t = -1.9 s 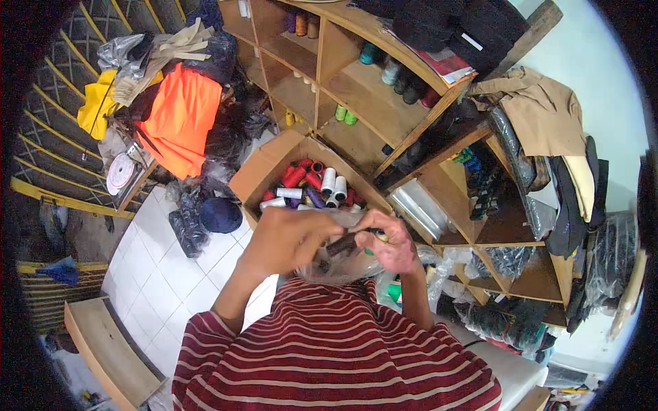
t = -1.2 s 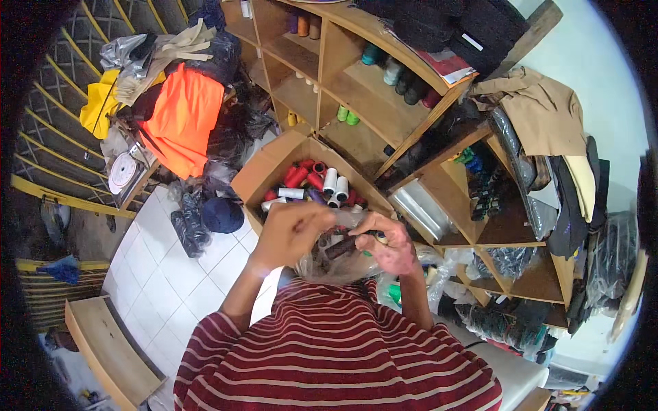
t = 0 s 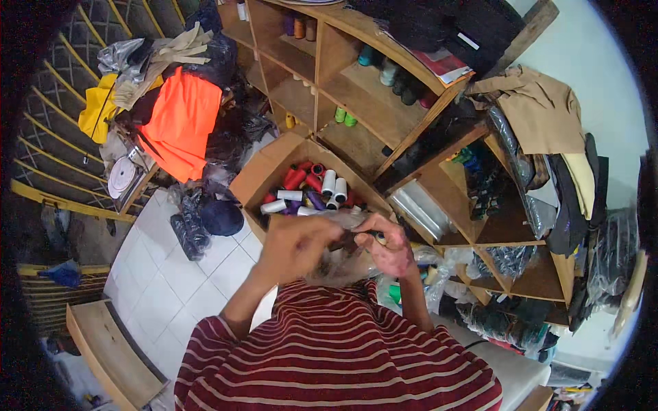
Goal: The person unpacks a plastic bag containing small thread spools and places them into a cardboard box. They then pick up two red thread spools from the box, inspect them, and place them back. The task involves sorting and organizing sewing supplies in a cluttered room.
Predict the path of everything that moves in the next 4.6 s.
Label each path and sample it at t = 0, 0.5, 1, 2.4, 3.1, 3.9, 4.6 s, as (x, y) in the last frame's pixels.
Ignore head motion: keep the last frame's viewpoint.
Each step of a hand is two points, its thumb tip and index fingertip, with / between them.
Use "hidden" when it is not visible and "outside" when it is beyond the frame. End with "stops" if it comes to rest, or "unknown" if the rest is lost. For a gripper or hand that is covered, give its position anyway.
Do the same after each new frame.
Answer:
light green thread spool: (372, 246) (371, 247) (370, 248) hidden hidden (369, 254) (365, 258)
left hand: (332, 233)/(335, 231) (356, 281)/(359, 281) (362, 275)/(363, 274) (343, 273)/(349, 269) (337, 240)/(336, 240) (330, 225)/(330, 229) (331, 235)/(334, 233)

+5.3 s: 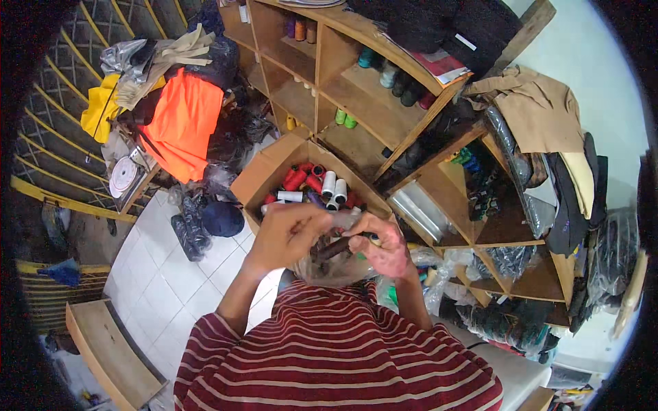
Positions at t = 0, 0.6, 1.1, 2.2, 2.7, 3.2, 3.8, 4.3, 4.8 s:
brown thread spool with blue core: (333, 249) (336, 242) (338, 237) (334, 235) (329, 235) (333, 232) (330, 241) (338, 245) (339, 248)
left hand: (325, 223)/(323, 228) (335, 245)/(339, 238) (335, 235)/(339, 234) (341, 243)/(339, 234) (342, 239)/(335, 235) (341, 231)/(337, 230) (333, 228)/(335, 224) (338, 238)/(345, 237) (337, 245)/(348, 238)
right hand: (350, 241)/(349, 238) (350, 236)/(351, 233) (355, 232)/(355, 229) (350, 225)/(356, 227) (348, 230)/(352, 238) (349, 230)/(354, 232) (345, 237)/(350, 231) (349, 242)/(351, 232) (358, 233)/(356, 226)

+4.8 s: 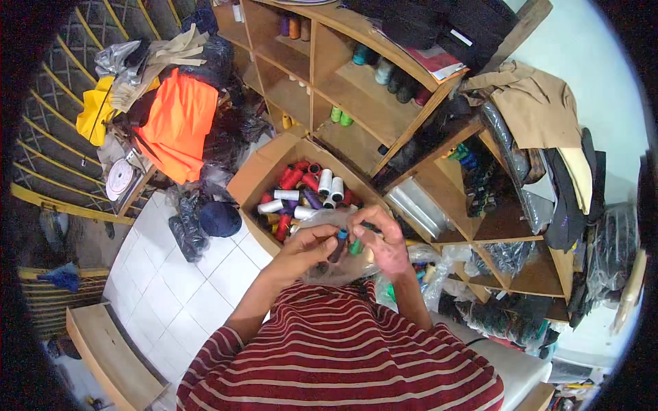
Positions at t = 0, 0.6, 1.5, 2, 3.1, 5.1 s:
brown thread spool with blue core: (337, 247) (335, 247) (339, 254) (343, 258) (342, 264) (349, 259)
light green thread spool: (356, 246) (349, 231) (353, 239) (357, 244) (355, 249) hidden
thin dark spool with cream core: (371, 228) (372, 239) (380, 240) hidden hidden hidden
left hand: (335, 243)/(346, 236) (330, 242)/(346, 231) (328, 248)/(350, 239) (334, 255)/(349, 249) (334, 261)/(349, 253) (343, 253)/(355, 253)
right hand: (356, 231)/(354, 225) (382, 207)/(370, 203) (376, 238)/(384, 218) (486, 210)/(489, 202) (484, 207)/(491, 200) (467, 166)/(466, 160)

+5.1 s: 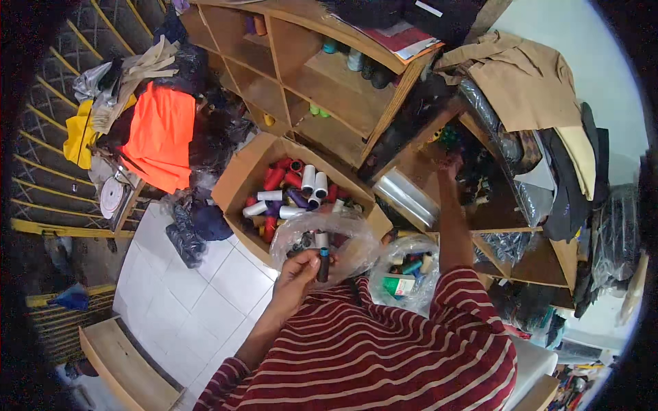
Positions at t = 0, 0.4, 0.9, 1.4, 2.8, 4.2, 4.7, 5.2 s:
brown thread spool with blue core: (323, 265) (324, 255) (334, 257) hidden hidden hidden hidden hidden
clear plastic bag of small spools: (325, 245) (325, 245) (325, 245) (325, 245) (314, 248) (312, 231) (324, 232) (326, 242)
left hand: (316, 259)/(330, 257) (312, 250)/(327, 252) (323, 250)/(331, 254) (313, 245)/(322, 248) (289, 258)/(278, 240) (272, 251)/(268, 215) (285, 266)/(287, 234) (286, 278)/(283, 244)
right hand: (457, 150)/(455, 143) (355, 226)/(349, 216) (340, 260)/(339, 245) (477, 205)/(480, 194) (353, 247)/(365, 221) (366, 234)/(376, 208) (287, 220)/(287, 211) (293, 242)/(295, 235)

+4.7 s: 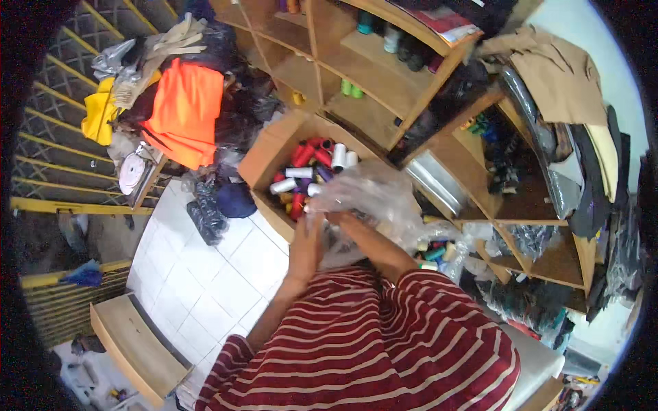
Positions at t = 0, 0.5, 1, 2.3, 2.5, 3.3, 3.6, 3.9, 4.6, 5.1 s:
dark green thread spool with teal core: hidden hidden hidden (352, 222) (345, 222) (352, 207) (345, 220) (335, 223) (337, 231) (339, 220)
clear plastic bag of small spools: (356, 211) (356, 222) (346, 224) (345, 233) stops
left hand: (314, 245)/(318, 212) (314, 257)/(313, 222) (309, 243)/(308, 205) (350, 219)/(345, 207) (320, 199)/(324, 200) (346, 239)/(329, 177) (352, 233)/(348, 209) (304, 194)/(306, 187) (306, 190)/(311, 188) (342, 224)/(345, 210)
right hand: (315, 199)/(315, 190) (318, 223)/(321, 216) (340, 232)/(340, 214) (362, 239)/(365, 235) (358, 236)/(359, 231) (369, 216)/(365, 209) (364, 224)/(361, 212) (355, 232)/(352, 217) (362, 236)/(351, 225) (362, 229)/(355, 213)

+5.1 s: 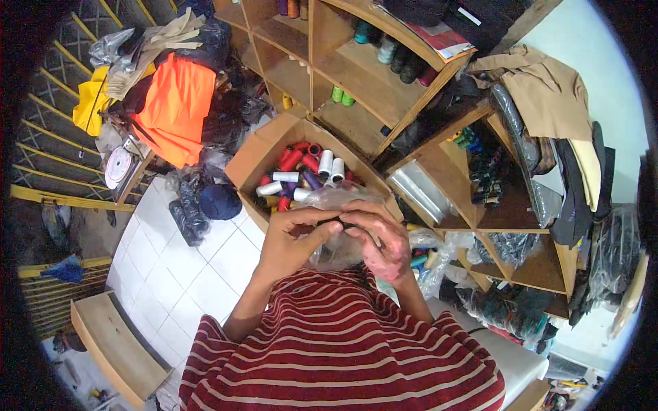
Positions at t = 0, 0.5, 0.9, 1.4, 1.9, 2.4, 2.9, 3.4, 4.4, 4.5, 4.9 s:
dark green thread spool with teal core: (331, 222) (335, 219) (339, 228) (335, 224) (333, 240) (349, 221) (348, 223) (343, 216) (348, 221) (348, 222) (345, 230)
left hand: (334, 226)/(337, 212) (314, 208)/(317, 207) (278, 181)/(277, 186) (344, 230)/(348, 216) (338, 218)/(341, 215) (322, 216)/(313, 179) (343, 239)/(348, 226) (337, 235)/(343, 236) (319, 221)/(318, 201) (336, 234)/(333, 209) (350, 241)/(351, 228)
right hand: (353, 231)/(348, 216) (350, 224)/(353, 209) (354, 225)/(352, 210) (352, 233)/(355, 224) (345, 238)/(351, 227) (363, 213)/(363, 204) (369, 209)/(365, 215) (360, 214)/(363, 216) (364, 214)/(365, 218) (360, 214)/(363, 218) (360, 228)/(361, 219)

